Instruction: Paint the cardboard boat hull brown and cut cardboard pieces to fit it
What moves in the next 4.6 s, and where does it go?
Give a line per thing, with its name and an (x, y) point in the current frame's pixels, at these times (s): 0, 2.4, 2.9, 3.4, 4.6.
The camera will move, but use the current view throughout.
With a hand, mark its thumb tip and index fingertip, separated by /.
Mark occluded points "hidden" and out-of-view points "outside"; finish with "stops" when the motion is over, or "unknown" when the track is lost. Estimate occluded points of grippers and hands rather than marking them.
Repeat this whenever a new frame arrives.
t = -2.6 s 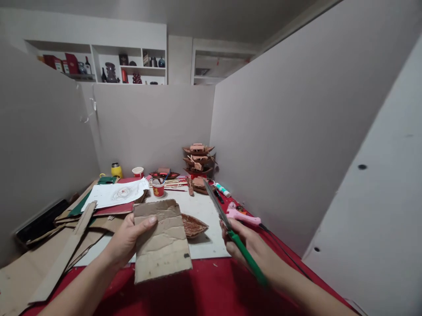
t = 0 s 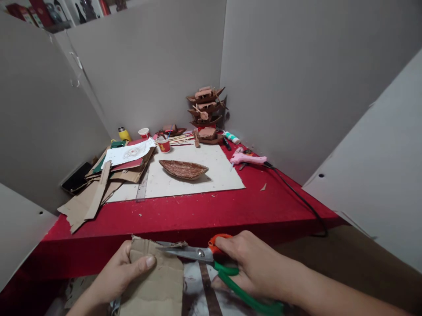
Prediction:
corrugated cardboard piece: (156, 279) (145, 203) (145, 205) (149, 209) (154, 243)
scissors with green and orange handles: (211, 256) hidden hidden (213, 236) (214, 268)
left hand: (157, 257)/(163, 259) (154, 210)/(149, 209) (152, 209)/(148, 193) (157, 214)/(154, 209) (147, 237)/(146, 222)

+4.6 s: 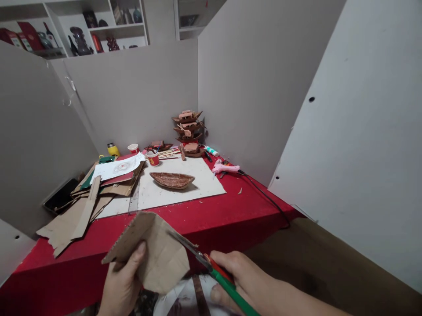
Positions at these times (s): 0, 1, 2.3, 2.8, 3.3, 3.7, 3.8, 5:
corrugated cardboard piece: (152, 250) (172, 285) (164, 274) (148, 188) (139, 172) (146, 178) (148, 180) (157, 208)
scissors with green and orange handles: (208, 266) (211, 273) (182, 227) (180, 187) (194, 181) (195, 186) (196, 189) (207, 211)
left hand: (146, 243)/(142, 232) (167, 272)/(167, 252) (159, 237)/(165, 233) (158, 191)/(152, 185) (149, 179)/(147, 176) unknown
right hand: (211, 290)/(224, 283) (208, 298)/(218, 285) (185, 243)/(188, 233) (174, 196)/(183, 192) (194, 196)/(190, 189) (194, 198)/(193, 201) (195, 201)/(194, 200) (203, 228)/(217, 222)

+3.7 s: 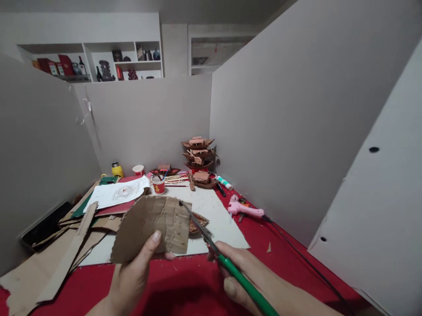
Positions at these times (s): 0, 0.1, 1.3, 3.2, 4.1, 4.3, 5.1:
corrugated cardboard piece: (150, 225) (152, 228) (162, 283) outside (163, 245) (169, 247) (170, 269)
scissors with green and orange handles: (216, 251) (218, 254) (236, 298) outside (209, 236) (202, 233) (203, 248)
right hand: (221, 284)/(213, 271) (222, 287)/(213, 268) outside outside (209, 265)/(208, 234) (204, 256)/(206, 231) (210, 258)/(214, 250)

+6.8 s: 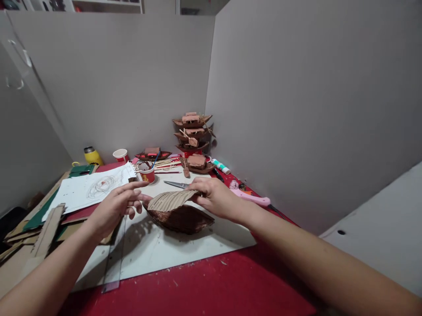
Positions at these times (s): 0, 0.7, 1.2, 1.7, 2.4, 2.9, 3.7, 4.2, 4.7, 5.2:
corrugated cardboard piece: (171, 201) (175, 208) (179, 207) (179, 198) (190, 214) (187, 214) (184, 211) (180, 196) (183, 208) (179, 207)
left hand: (146, 194)/(151, 183) (167, 207)/(170, 192) (167, 210)/(170, 197) (166, 203)/(167, 188) (180, 227)/(177, 193) (179, 223)/(178, 201) (179, 217)/(176, 201) (168, 197)/(165, 202) (171, 209)/(168, 213) (170, 212)/(170, 213)
right hand: (191, 196)/(181, 195) (190, 201)/(177, 201) (191, 200)/(178, 200) (197, 198)/(183, 181) (195, 242)/(193, 197) (199, 232)/(189, 197) (193, 217)/(189, 205) (196, 206)/(184, 181) (197, 199)/(187, 198) (195, 204)/(185, 204)

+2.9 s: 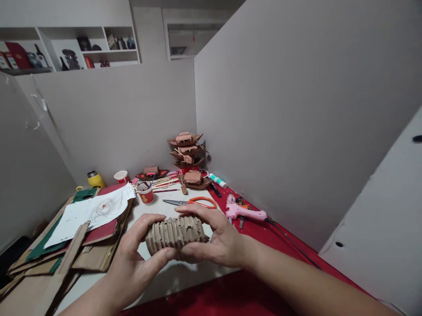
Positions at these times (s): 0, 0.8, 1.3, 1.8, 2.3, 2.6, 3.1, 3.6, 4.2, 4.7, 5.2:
corrugated cardboard piece: (175, 234) (174, 231) (172, 217) (178, 228) (175, 228) (177, 231) (177, 232) (177, 234) (182, 243) (185, 241) (183, 238)
left hand: (170, 244)/(167, 222) (171, 238)/(168, 222) (161, 219)/(158, 224) (165, 230)/(163, 235) (166, 233)/(166, 234) (167, 235)/(168, 237) (168, 236)/(171, 236) (166, 242)/(171, 246) (171, 246)/(170, 271) (166, 247)/(166, 244) (169, 240)/(168, 245)
right hand: (184, 251)/(176, 218) (182, 237)/(179, 225) (187, 226)/(175, 201) (192, 218)/(181, 217) (192, 223)/(182, 223) (194, 223)/(184, 224) (197, 224)/(186, 225) (195, 228)/(185, 230) (195, 237)/(190, 239) (197, 234)/(193, 236) (196, 232)/(193, 233)

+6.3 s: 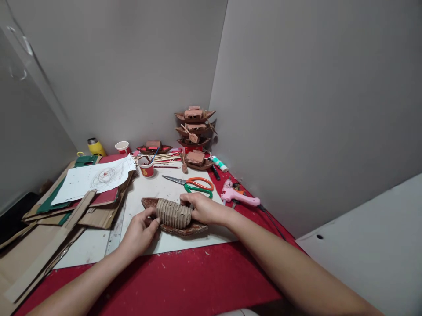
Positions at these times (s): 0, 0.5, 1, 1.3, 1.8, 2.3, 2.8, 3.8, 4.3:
corrugated cardboard piece: (174, 214) (173, 214) (172, 216) (173, 216) (172, 215) (170, 208) (170, 201) (159, 204) (153, 213)
brown cardboard boat hull: (173, 220) (173, 219) (173, 221) (173, 222) (172, 221) (169, 215) (168, 210) (161, 215) (154, 222)
left hand: (164, 218)/(162, 221) (166, 229)/(162, 220) (163, 234)/(163, 224) (163, 232)/(160, 227) (159, 230)/(157, 227) (153, 220)/(156, 213) (135, 196)/(135, 186) (146, 197)/(157, 191) (144, 198)/(161, 202)
right hand: (191, 212)/(187, 212) (187, 212)/(186, 212) (187, 214)/(185, 213) (187, 213)/(181, 212) (186, 213)/(175, 210) (180, 209)/(173, 205) (180, 204)/(176, 202) (172, 223)/(165, 187) (172, 215)/(169, 188)

